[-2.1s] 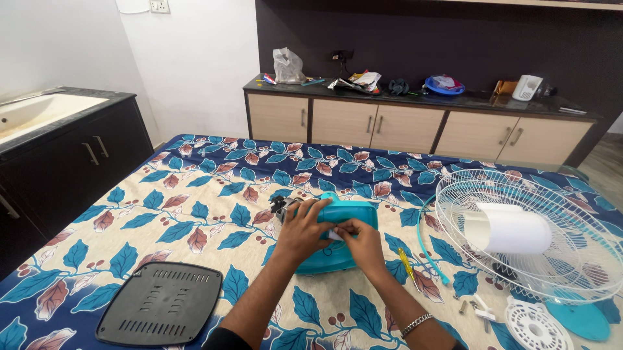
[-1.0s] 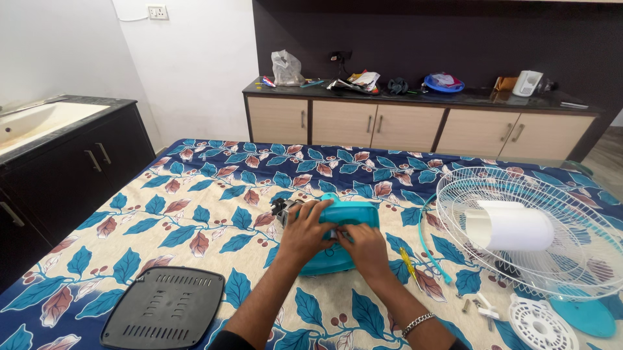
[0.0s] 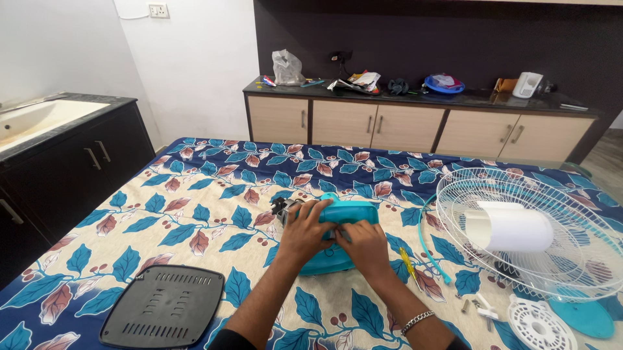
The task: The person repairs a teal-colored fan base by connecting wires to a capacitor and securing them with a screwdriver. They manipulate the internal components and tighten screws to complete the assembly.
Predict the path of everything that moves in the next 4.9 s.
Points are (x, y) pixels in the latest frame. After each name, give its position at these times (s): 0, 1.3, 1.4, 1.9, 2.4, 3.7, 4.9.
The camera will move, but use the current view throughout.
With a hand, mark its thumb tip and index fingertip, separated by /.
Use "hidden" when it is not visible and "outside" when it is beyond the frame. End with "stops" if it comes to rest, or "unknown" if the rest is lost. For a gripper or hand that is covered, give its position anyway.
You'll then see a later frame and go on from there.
yellow screwdriver: (408, 262) (408, 262) (408, 262) (408, 262) hidden (360, 249) (355, 244)
right hand: (337, 235)/(342, 230) (335, 233)/(345, 234) (335, 236)/(343, 228) (336, 232)/(343, 231) (385, 230)/(400, 232) (356, 256)/(364, 244) (348, 250)/(356, 237)

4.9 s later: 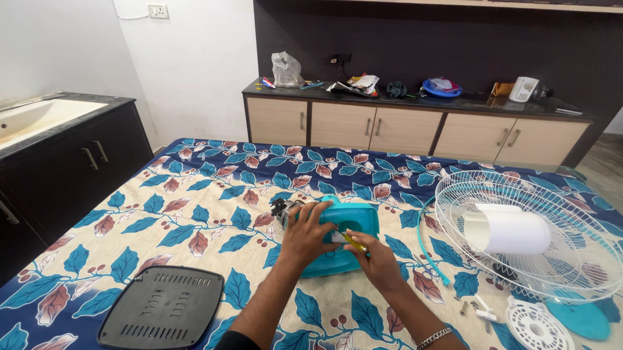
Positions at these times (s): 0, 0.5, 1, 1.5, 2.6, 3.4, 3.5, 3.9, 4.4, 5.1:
yellow screwdriver: (354, 244) (348, 238) (345, 243) (347, 239) (347, 246) (343, 243) (342, 242) (346, 240) (345, 243) (339, 244)
right hand: (348, 250)/(355, 238) (346, 252)/(348, 240) (344, 259)/(341, 245) (349, 257)/(347, 240) (344, 264)/(340, 253) (347, 260)/(337, 249) (346, 261)/(336, 252) (347, 260)/(344, 246) (350, 259)/(339, 253) (338, 260)/(334, 252)

